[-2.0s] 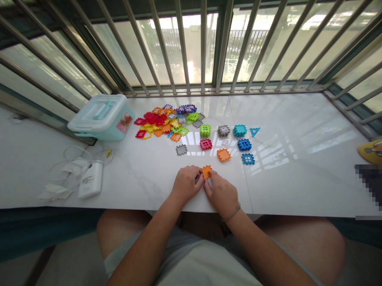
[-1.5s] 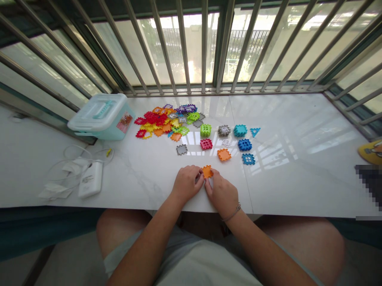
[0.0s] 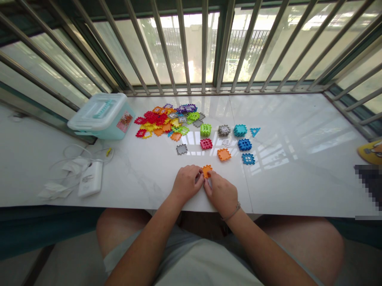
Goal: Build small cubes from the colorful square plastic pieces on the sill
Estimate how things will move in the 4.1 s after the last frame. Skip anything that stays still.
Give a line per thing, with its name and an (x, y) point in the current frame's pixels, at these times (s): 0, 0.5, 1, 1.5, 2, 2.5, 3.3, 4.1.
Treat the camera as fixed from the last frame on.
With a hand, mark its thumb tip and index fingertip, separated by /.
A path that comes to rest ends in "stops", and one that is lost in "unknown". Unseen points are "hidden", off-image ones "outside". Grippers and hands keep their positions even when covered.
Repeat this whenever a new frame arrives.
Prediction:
orange square plastic piece: (207, 171) (207, 171) (206, 171) (207, 170) (208, 172) (209, 174) (222, 153) (223, 153)
right hand: (206, 179)/(209, 174) (206, 179)/(209, 174) (206, 180)/(209, 173) (206, 180)/(208, 176) (207, 179)/(211, 176) (208, 179)/(212, 173) (223, 159)/(229, 151) (224, 160)/(227, 151)

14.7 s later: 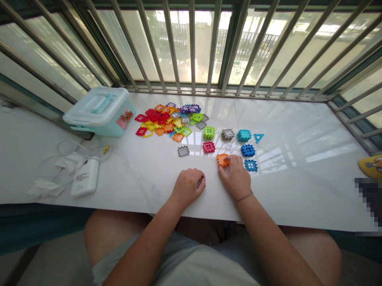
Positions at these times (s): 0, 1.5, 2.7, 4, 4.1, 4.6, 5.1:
gray square plastic piece: (183, 151) (183, 151) (206, 174) (272, 152) stops
left hand: (202, 179)/(202, 180) (184, 170)/(183, 165) (206, 183)/(205, 179) (198, 166)/(193, 172) (198, 167)/(193, 173) (198, 165)/(193, 171) (185, 147)/(187, 143)
right hand: (222, 166)/(225, 160) (219, 165)/(228, 157) (211, 176)/(211, 173) (277, 159)/(278, 162) (270, 170)/(271, 176) (258, 192)/(261, 201) (259, 193)/(262, 202)

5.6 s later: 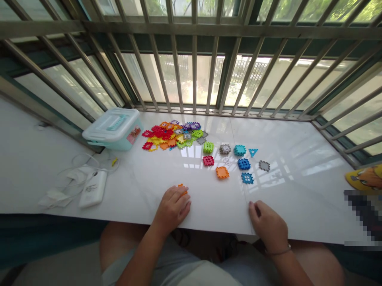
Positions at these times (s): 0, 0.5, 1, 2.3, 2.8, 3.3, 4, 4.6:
orange square plastic piece: (182, 189) (193, 194) (191, 195) (209, 196) (224, 172) stops
left hand: (187, 202)/(190, 199) (192, 202)/(198, 197) (191, 201)/(192, 197) (201, 200)/(205, 197) stops
right hand: (251, 204)/(256, 215) (207, 204)/(208, 192) (208, 204)/(209, 196) (209, 203)/(209, 194) (223, 178)/(229, 170) (221, 176)/(227, 168) stops

